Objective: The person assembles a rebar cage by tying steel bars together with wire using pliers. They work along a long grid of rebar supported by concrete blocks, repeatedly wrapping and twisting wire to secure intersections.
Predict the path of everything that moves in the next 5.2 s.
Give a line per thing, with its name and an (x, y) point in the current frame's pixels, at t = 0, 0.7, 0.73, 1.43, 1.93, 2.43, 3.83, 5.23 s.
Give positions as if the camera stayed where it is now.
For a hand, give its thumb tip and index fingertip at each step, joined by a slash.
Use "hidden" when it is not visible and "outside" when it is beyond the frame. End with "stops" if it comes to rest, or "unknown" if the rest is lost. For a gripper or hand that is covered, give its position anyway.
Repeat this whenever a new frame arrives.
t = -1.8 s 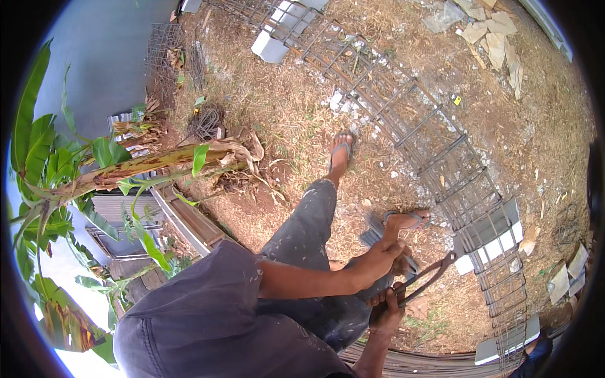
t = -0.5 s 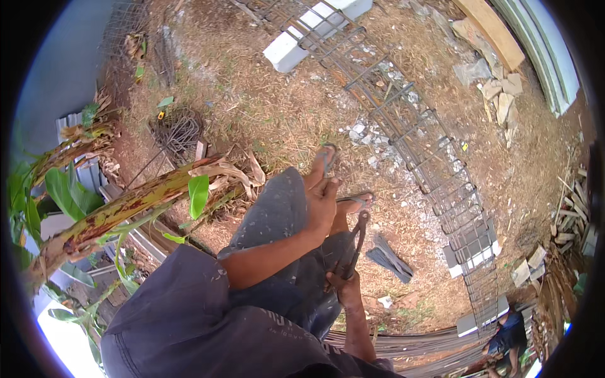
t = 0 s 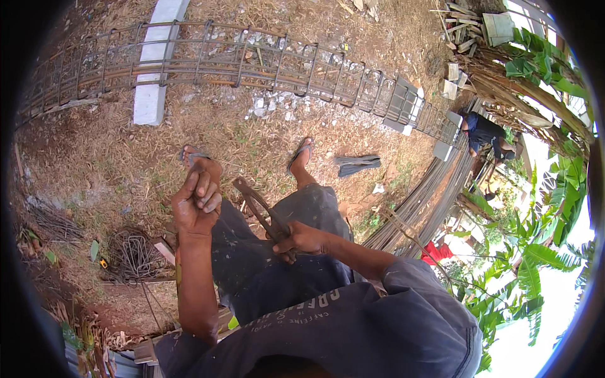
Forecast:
rusty steel pliers: (264, 214) (156, 179) (153, 176) (136, 130) (126, 116) stops
left hand: (188, 174)/(198, 161) (65, 173)/(68, 169) (63, 172)/(66, 168) (65, 127)/(65, 128) (101, 80)/(103, 73) (118, 58)/(114, 61) (120, 44)/(116, 53) (82, 99)/(80, 104)
right hand: (273, 250)/(272, 245) (134, 215)/(135, 207) (130, 208)/(131, 200) (107, 141)/(116, 145) (112, 103)/(114, 100) (138, 78)/(140, 72) (125, 58)/(128, 58) (123, 76)/(124, 70)

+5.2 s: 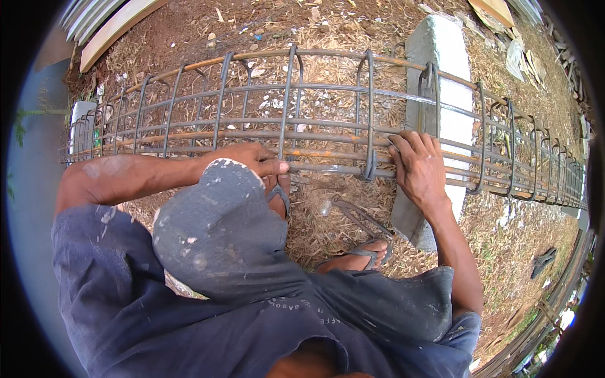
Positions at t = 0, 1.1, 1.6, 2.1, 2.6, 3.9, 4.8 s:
left hand: (293, 167)/(270, 173) (265, 165)/(273, 157) (229, 171)/(229, 127) (273, 138)/(271, 129) (269, 143)/(269, 129) (366, 122)/(346, 132) (371, 122)/(354, 131)
right hand: (394, 149)/(395, 138) (397, 147)/(398, 141) (398, 150)/(399, 140) (397, 144)/(398, 139) (397, 148)/(397, 141) (413, 165)/(414, 145) (407, 173)/(398, 161)

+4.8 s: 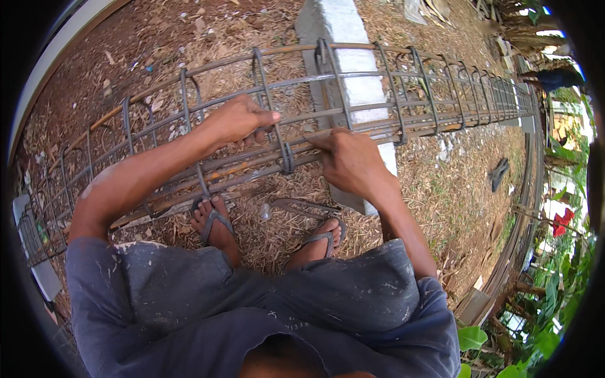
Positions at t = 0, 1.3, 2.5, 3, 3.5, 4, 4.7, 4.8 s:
thin tie wire: hidden hidden hidden (277, 128) (361, 156) (365, 157) (276, 128) (281, 127)
left hand: (279, 117)/(265, 131) (286, 116)/(286, 119) (280, 131)/(271, 128) (249, 159)/(245, 152) (259, 120)/(258, 123) (271, 132)/(274, 130) (267, 130)/(267, 123) (270, 133)/(269, 124)
right hand: (330, 153)/(317, 145) (302, 143)/(293, 139) (296, 132)/(297, 136) (282, 133)/(292, 140) (276, 133)/(289, 133) (279, 135)/(293, 137) (289, 135)/(287, 135) (293, 128)/(287, 134)

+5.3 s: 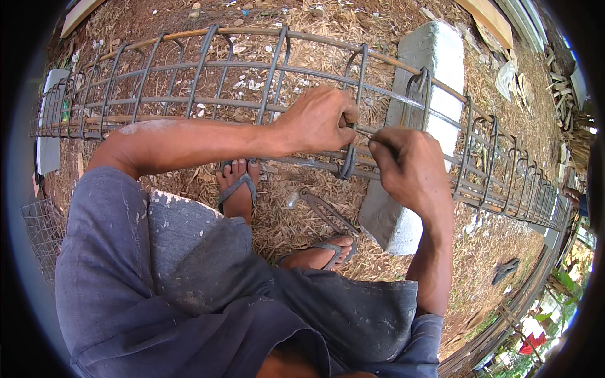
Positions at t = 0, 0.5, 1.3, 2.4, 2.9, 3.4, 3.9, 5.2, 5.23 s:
rusty steel pliers: (327, 212) (327, 212) (320, 207) (396, 187) (404, 133) (405, 146) (413, 155) (409, 139) (412, 135)
thin tie wire: (364, 133) (360, 129) (353, 118) (358, 133) (361, 130) (364, 128) (371, 132) (362, 135) (362, 134)
left hand: (349, 133)/(345, 125) (349, 122)/(345, 120) (321, 126)/(330, 108) (338, 130)/(330, 127) (335, 126)/(329, 125) (342, 132)/(338, 129) (340, 134)/(339, 130) (345, 136)/(337, 132) (345, 136)/(337, 132)
right hand: (374, 148)/(378, 144) (372, 140)/(377, 146) (328, 223)/(331, 207) (390, 223)/(396, 184) (411, 156)/(411, 139) (432, 172)/(416, 144) (461, 195)/(433, 150) (444, 136)/(453, 132) (444, 129)/(452, 125)

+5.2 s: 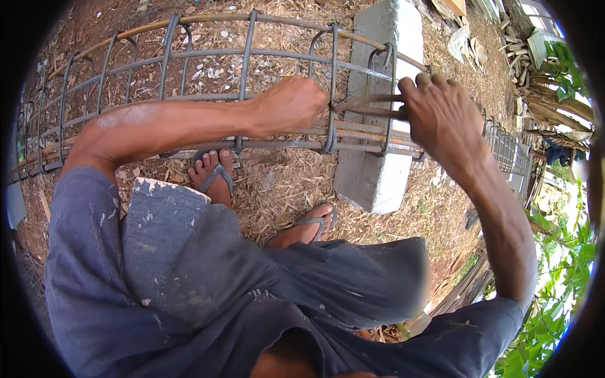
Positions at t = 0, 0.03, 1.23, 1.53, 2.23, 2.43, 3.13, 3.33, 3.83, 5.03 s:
rusty steel pliers: (383, 106) (386, 102) (382, 105) (384, 97) (406, 114) (416, 112) (389, 59) (371, 49) (406, 94) (430, 133)
thin tie wire: (334, 106) (334, 105) (334, 105) (334, 103) (488, 196) (515, 204) (451, 41) (454, 4) hidden hidden
left hand: (315, 109)/(306, 106) (315, 108)/(306, 106) (307, 144)/(314, 103) (322, 131)/(325, 89) (394, 122)/(388, 116) (385, 121)/(381, 115) (378, 107)/(379, 96) (385, 84)/(386, 72) (400, 94)/(402, 79) (425, 147)/(413, 136)
right hand: (412, 100)/(419, 96) (412, 94)/(418, 90) (417, 95)/(421, 100) (415, 89)/(425, 93) (383, 187)/(395, 140) (461, 153)/(438, 69) (433, 19)/(408, 32) outside/(398, 14) (467, 81)/(456, 42) (424, 214)/(433, 167)

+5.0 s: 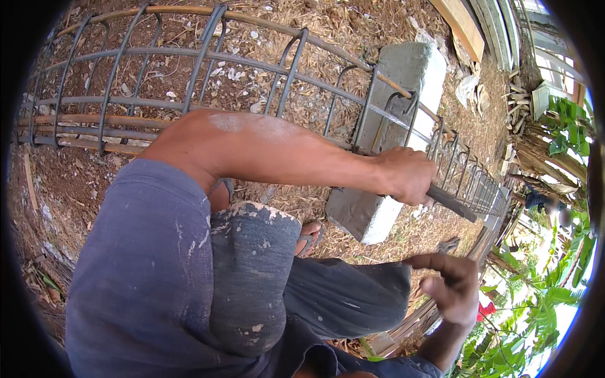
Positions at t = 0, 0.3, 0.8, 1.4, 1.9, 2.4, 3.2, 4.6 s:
rusty steel pliers: (430, 189) (430, 200) (409, 186) (400, 170) (397, 166) (397, 202) (376, 242) (368, 222)
left hand: (423, 201)/(414, 187) (415, 207)/(411, 196) (433, 219)/(455, 203) (439, 189)/(448, 167) (435, 191)/(438, 173) (417, 234)/(416, 220) (417, 235)/(414, 226) (358, 104)/(362, 85)
right hand: (419, 267)/(429, 226) (432, 228)/(449, 206) (436, 227)/(432, 239) (447, 207)/(464, 164) (449, 190)/(462, 179) (430, 248)/(433, 237) (382, 240)/(406, 229) (363, 130)/(355, 113)

